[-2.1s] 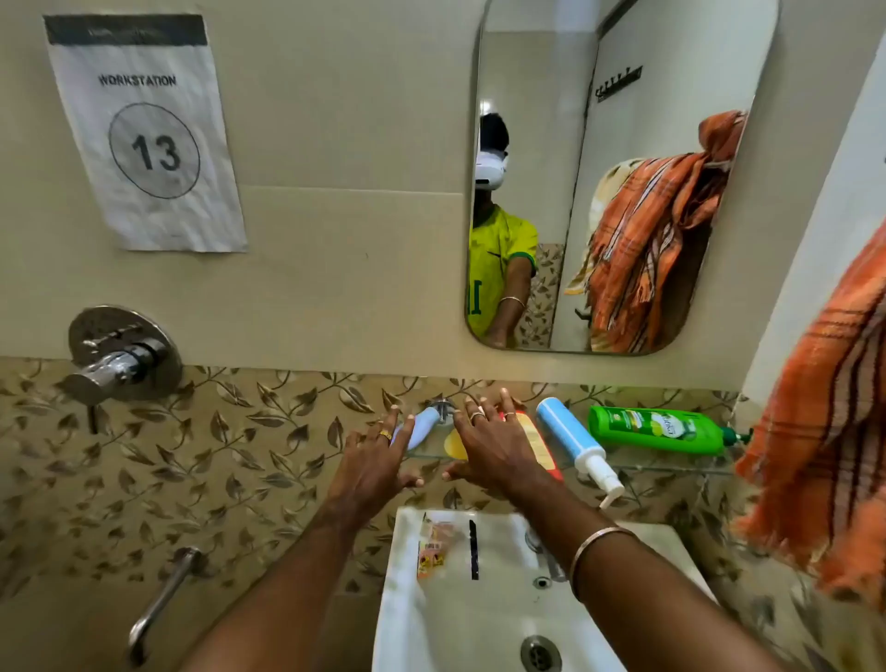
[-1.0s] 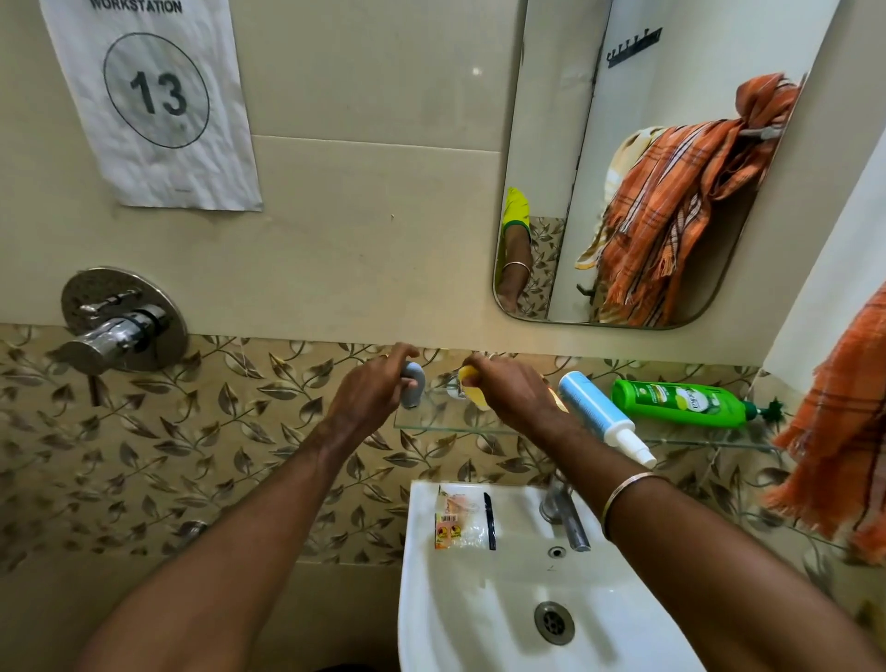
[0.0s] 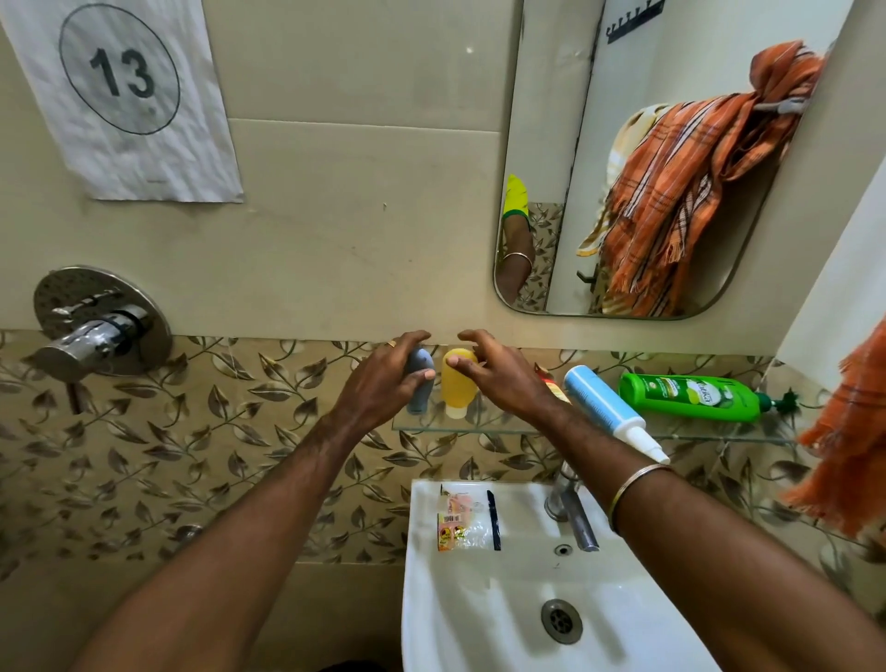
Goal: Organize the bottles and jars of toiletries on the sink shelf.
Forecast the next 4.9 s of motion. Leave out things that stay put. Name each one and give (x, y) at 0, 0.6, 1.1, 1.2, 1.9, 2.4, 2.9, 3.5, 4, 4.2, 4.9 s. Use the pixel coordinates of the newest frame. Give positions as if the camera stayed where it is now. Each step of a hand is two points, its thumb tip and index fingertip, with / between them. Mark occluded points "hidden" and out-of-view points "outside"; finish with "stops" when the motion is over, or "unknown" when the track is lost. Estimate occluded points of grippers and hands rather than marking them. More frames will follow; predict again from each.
red shampoo bottle: (551, 388) (551, 388) (578, 415) (575, 415) (535, 382) (511, 365) (499, 360) (498, 364) (489, 362) stops
light blue pump bottle: (609, 407) (609, 407) (609, 407) (617, 411) (581, 376) (562, 380) (545, 375) (533, 375) stops
green Vatika pump bottle: (695, 396) (695, 396) (695, 396) (695, 396) (695, 396) (695, 396) (695, 396) (695, 396) (687, 399) (679, 401) (669, 353)
left hand: (431, 372)/(426, 334) (576, 480)/(573, 400) (577, 470)/(599, 438) (568, 465)/(589, 438) (522, 385)/(545, 339) (515, 330)/(527, 297) (508, 324)/(524, 294) (527, 334)/(523, 270) (613, 348)/(622, 287) (639, 382)/(661, 324) (656, 409)/(633, 371)
right hand: (451, 355)/(461, 333) (639, 384)/(584, 361) (651, 426)/(598, 400) (650, 429)/(597, 399) (596, 396)/(587, 355) (580, 360)/(573, 335) (570, 356)/(561, 331) (634, 407)/(622, 339) (701, 415)/(667, 369) (691, 425)/(663, 371) (683, 380)/(638, 361)

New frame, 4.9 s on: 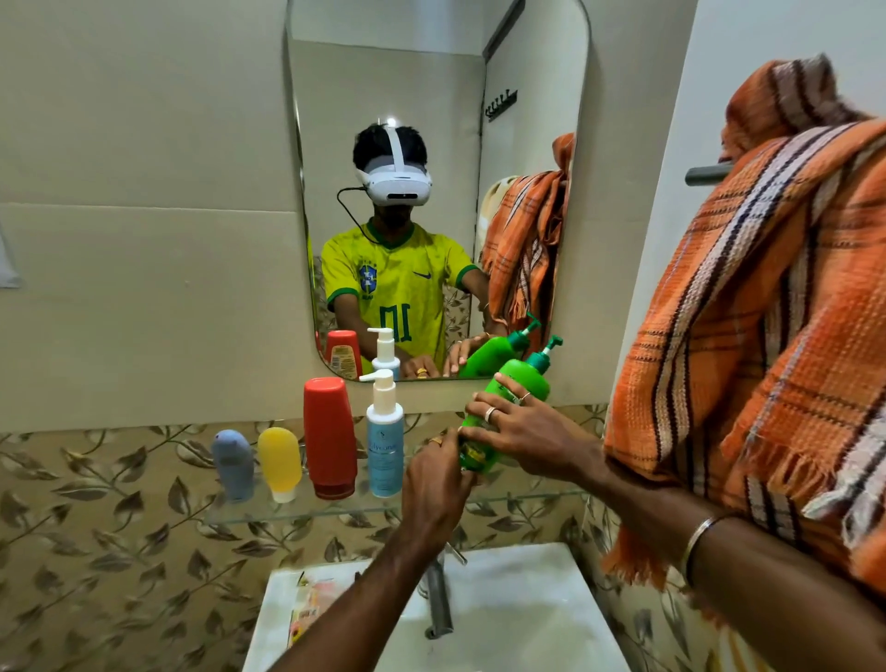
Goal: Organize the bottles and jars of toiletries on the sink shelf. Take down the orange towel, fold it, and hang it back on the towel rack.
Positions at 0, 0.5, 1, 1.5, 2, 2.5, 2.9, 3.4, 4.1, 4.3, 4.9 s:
green Vatika pump bottle: (501, 409) (469, 415) (456, 415) (450, 413) (445, 414) (435, 418) stops
orange plaid towel: (761, 346) (761, 346) (761, 346) (761, 346) (761, 346) (761, 346) (761, 346) (856, 430) (828, 443) (716, 669) hidden
left hand: (482, 470)/(462, 431) (477, 475)/(446, 449) (466, 479)/(428, 445) (465, 486)/(424, 444) (473, 467)/(430, 430) (509, 461)/(493, 417) (846, 433)/(700, 305) outside/(834, 208) (637, 295)/(686, 268) (617, 248)/(637, 203) unknown
right hand: (510, 437)/(464, 421) (467, 455)/(499, 363) (461, 448)/(492, 365) (456, 442)/(489, 358) (464, 441)/(526, 367) (473, 417)/(533, 323) (825, 306)/outside outside outside outside unknown

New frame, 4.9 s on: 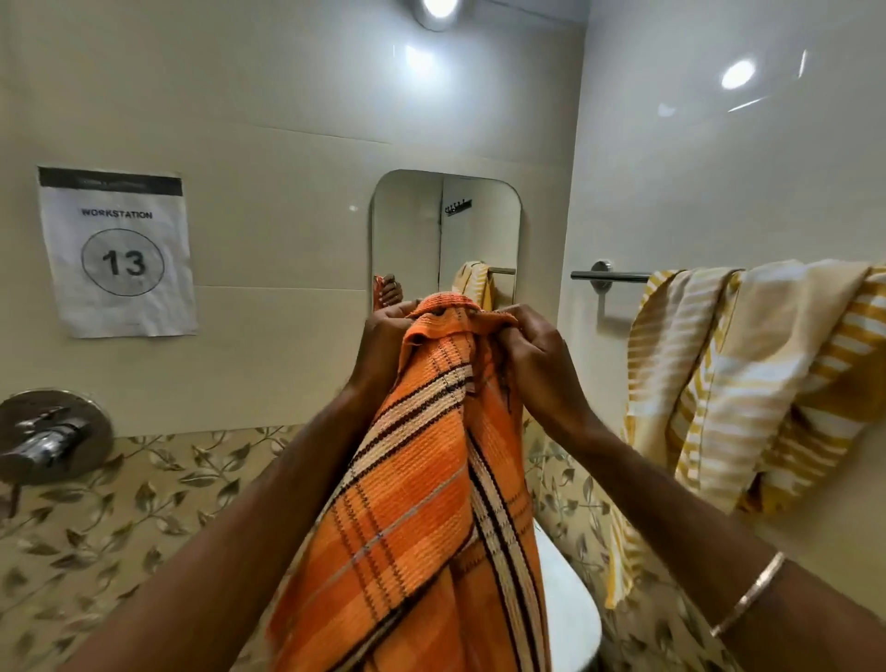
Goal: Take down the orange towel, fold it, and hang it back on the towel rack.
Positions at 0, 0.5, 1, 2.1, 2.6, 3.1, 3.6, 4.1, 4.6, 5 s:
orange plaid towel: (426, 492) (374, 558) outside outside outside outside outside outside outside outside
left hand: (432, 324)/(450, 307) (387, 382)/(406, 371) (422, 509)/(433, 518) outside outside outside outside outside outside outside
right hand: (502, 320)/(486, 328) (433, 384)/(440, 366) (435, 488)/(437, 471) outside outside outside outside outside outside outside

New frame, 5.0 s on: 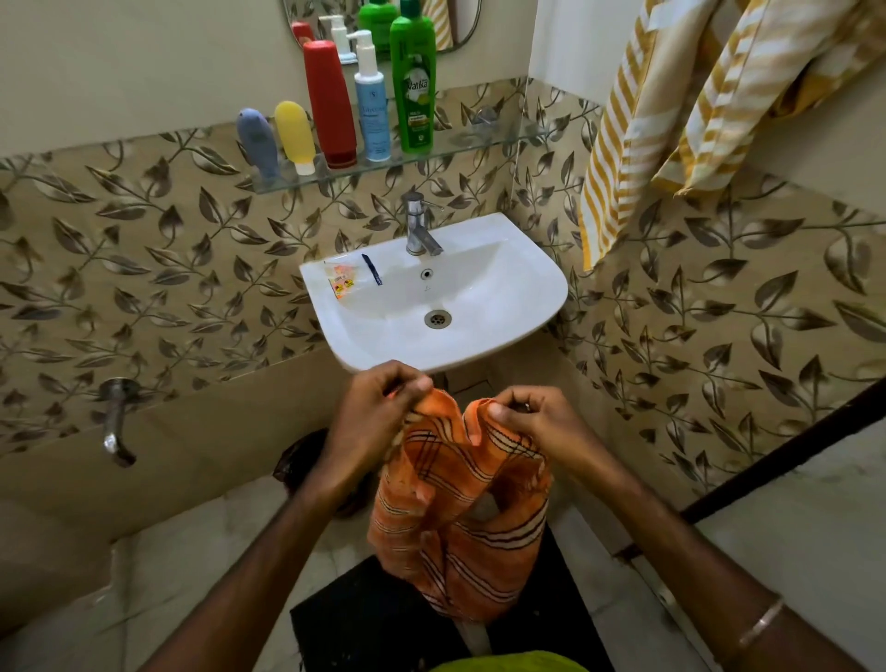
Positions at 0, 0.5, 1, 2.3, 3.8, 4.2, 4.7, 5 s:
orange plaid towel: (460, 506) (466, 512) (451, 498) (463, 513) (445, 503) (455, 506) (474, 516) (477, 524)
left hand: (426, 381)/(430, 381) (476, 401)/(479, 401) (427, 368)/(436, 374) (461, 424)/(460, 365) (439, 410)/(438, 413) (429, 407)/(427, 415) (473, 431)/(477, 374) (495, 433)/(492, 435)
right hand: (490, 408)/(487, 418) (474, 403)/(482, 418) (487, 440)/(488, 464) (484, 416)/(495, 443) (517, 439)/(505, 445) (526, 437)/(518, 449) (499, 429)/(493, 436) (501, 457)/(495, 434)

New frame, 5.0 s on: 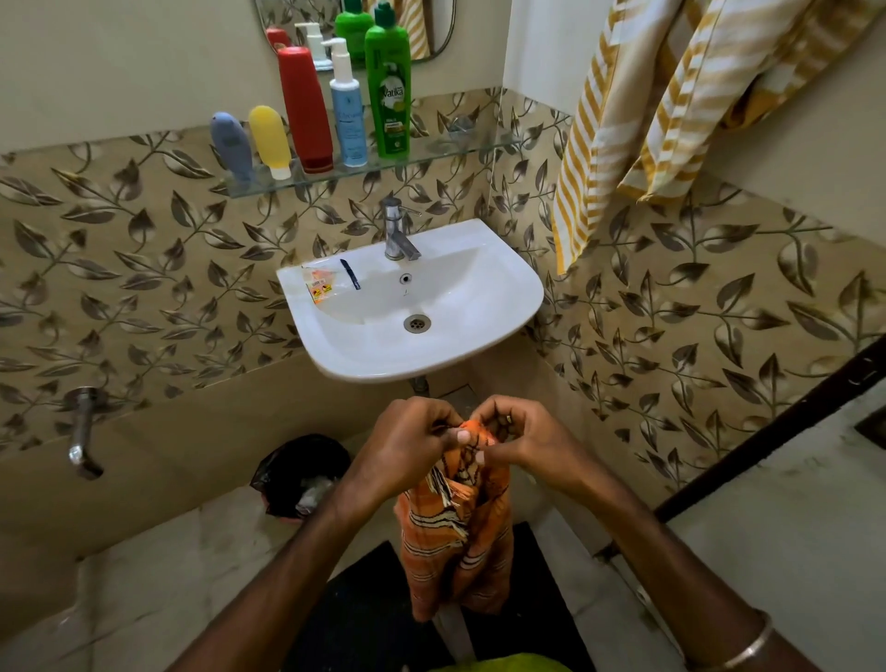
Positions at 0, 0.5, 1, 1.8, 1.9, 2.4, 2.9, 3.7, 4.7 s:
orange plaid towel: (454, 524) (444, 522) (435, 515) (444, 495) (441, 490) (452, 512) (462, 538) (434, 515) (471, 536)
left hand: (472, 433)/(469, 436) (460, 419)/(457, 422) (416, 398)/(417, 404) (385, 394)/(383, 394) (380, 392)/(377, 393) (460, 439)/(476, 406) (467, 428)/(469, 432) (393, 403)/(397, 411) (464, 433)/(465, 441)
right hand: (478, 457)/(471, 434) (503, 445)/(500, 440) (472, 473)/(487, 478) (515, 419)/(505, 430) (510, 417)/(504, 430) (472, 429)/(467, 439) (498, 454)/(498, 452) (494, 469)/(497, 478) (481, 453)/(485, 458)

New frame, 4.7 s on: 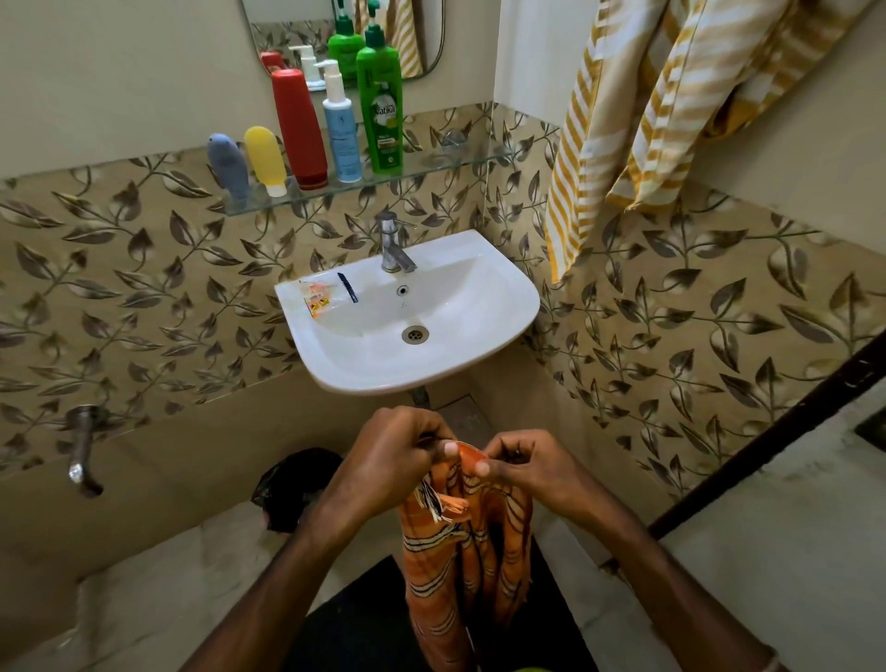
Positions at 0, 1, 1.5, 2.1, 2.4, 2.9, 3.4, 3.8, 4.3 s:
orange plaid towel: (464, 547) (450, 533) (455, 536) (443, 526) (456, 549) (460, 539) (445, 534) (441, 554) (462, 541)
left hand: (455, 443)/(457, 451) (424, 429)/(431, 399) (444, 430)/(449, 438) (414, 436)/(420, 406) (457, 453)/(468, 446) (450, 442)/(453, 452) (411, 440)/(424, 436) (464, 466)/(483, 436) (455, 456)/(455, 461)
right hand: (473, 463)/(478, 468) (466, 452)/(468, 458) (472, 454)/(474, 458) (472, 450)/(477, 456) (455, 444)/(458, 449) (480, 456)/(481, 457) (485, 454)/(490, 462) (463, 452)/(464, 457) (477, 461)/(477, 459)

